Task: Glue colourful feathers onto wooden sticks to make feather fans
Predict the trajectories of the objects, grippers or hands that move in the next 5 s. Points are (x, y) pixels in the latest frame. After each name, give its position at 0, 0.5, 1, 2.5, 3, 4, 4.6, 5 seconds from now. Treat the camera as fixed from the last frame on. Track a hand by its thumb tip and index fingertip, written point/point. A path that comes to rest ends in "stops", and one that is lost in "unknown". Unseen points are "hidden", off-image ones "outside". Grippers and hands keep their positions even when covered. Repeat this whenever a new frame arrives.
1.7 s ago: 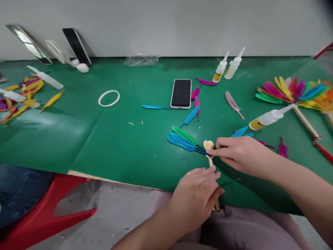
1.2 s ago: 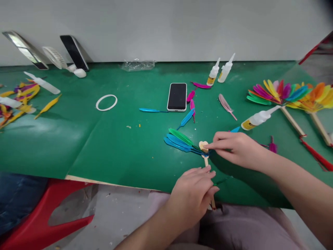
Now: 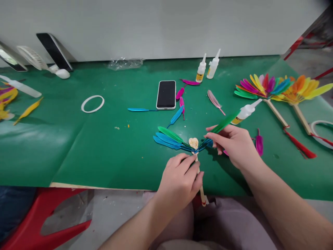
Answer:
green feather: (224, 123) (216, 127) (214, 128) (212, 127) (213, 130) (211, 126) stops
left hand: (201, 173)/(203, 164) (200, 172)/(202, 164) (198, 168)/(200, 158) (197, 161)/(199, 150) (197, 161)/(199, 149) (164, 133)/(162, 116) (165, 127)/(167, 117) (176, 139)/(181, 132)
right hand: (206, 133)/(206, 131) (201, 137)/(205, 136) (201, 137)/(204, 134) (208, 130)/(212, 122) (215, 127)/(220, 115) (209, 154)/(199, 146) (204, 159)/(193, 151) (212, 146)/(200, 139)

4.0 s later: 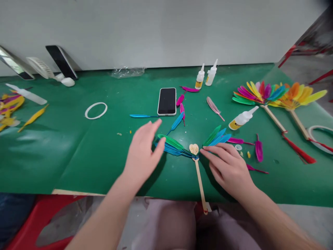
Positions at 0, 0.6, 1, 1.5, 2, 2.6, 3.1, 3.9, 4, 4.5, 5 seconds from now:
green feather: (212, 136) (212, 136) (212, 136) (201, 141) (200, 143) (199, 145) (204, 141) (212, 136) stops
left hand: (166, 140)/(164, 123) (167, 134)/(168, 123) (177, 145)/(182, 139) (192, 162)/(197, 158) (193, 161)/(196, 157) (194, 162)/(197, 158) (196, 163)/(196, 158) (173, 136)/(177, 131) (171, 134)/(173, 129) stops
right hand: (210, 160)/(199, 152) (205, 165)/(194, 158) (213, 152)/(201, 145) (202, 141)/(203, 144) (201, 145)/(203, 148) (202, 144)/(203, 148) (203, 143)/(202, 148) (209, 160)/(198, 153) (207, 165)/(196, 157) (206, 162)/(193, 158) (204, 161)/(193, 157)

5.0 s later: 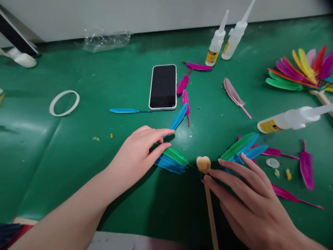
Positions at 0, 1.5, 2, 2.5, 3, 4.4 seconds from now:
left hand: (171, 144)/(175, 133) (169, 144)/(172, 126) (170, 144)/(172, 127) (171, 145)/(174, 135) (198, 177)/(202, 174) (198, 176)/(208, 176)
right hand: (222, 192)/(204, 182) (220, 195)/(205, 184) (216, 191)/(203, 180) (221, 189)/(207, 179) (238, 207)/(225, 207) (226, 191)/(216, 182)

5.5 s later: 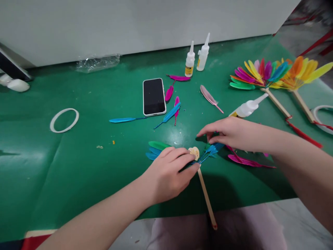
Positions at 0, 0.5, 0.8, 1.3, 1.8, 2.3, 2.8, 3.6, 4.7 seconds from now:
left hand: (190, 170)/(199, 164) (193, 170)/(200, 165) (193, 170)/(199, 166) (192, 170)/(201, 164) (194, 170)/(200, 164) (193, 172)/(202, 164) (150, 131)/(149, 139) (157, 131)/(158, 122) (192, 179)/(196, 175)
right hand: (211, 140)/(198, 137) (210, 139)/(200, 141) (208, 140)/(202, 143) (217, 134)/(209, 132) (212, 131)/(206, 129) (246, 130)/(241, 126) (226, 167)/(221, 169) (228, 170)/(226, 169) (204, 183)/(193, 172)

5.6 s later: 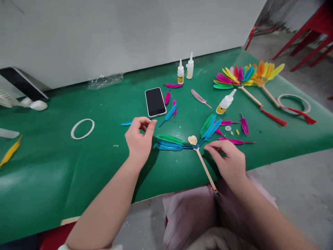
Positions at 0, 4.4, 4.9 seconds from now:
wooden stick with blue and green feathers: (197, 149) (202, 161) (197, 150)
left hand: (155, 122)/(153, 124) (215, 144)/(220, 140) (167, 119)/(170, 116)

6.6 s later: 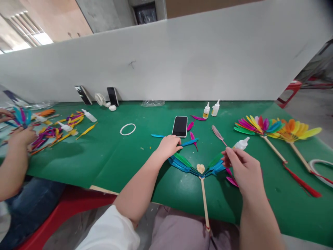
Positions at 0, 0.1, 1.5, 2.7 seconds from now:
blue feather: (189, 142) (192, 146) (221, 143) (206, 152)
narrow blue feather: (158, 136) (158, 136) (162, 141) (196, 147)
left hand: (181, 146)/(180, 145) (180, 146)/(179, 147) (157, 136)/(161, 136) (199, 146)/(191, 124)
right hand: (226, 149)/(223, 154) (226, 149)/(222, 154) (212, 147)/(211, 150) (200, 157)/(202, 163)

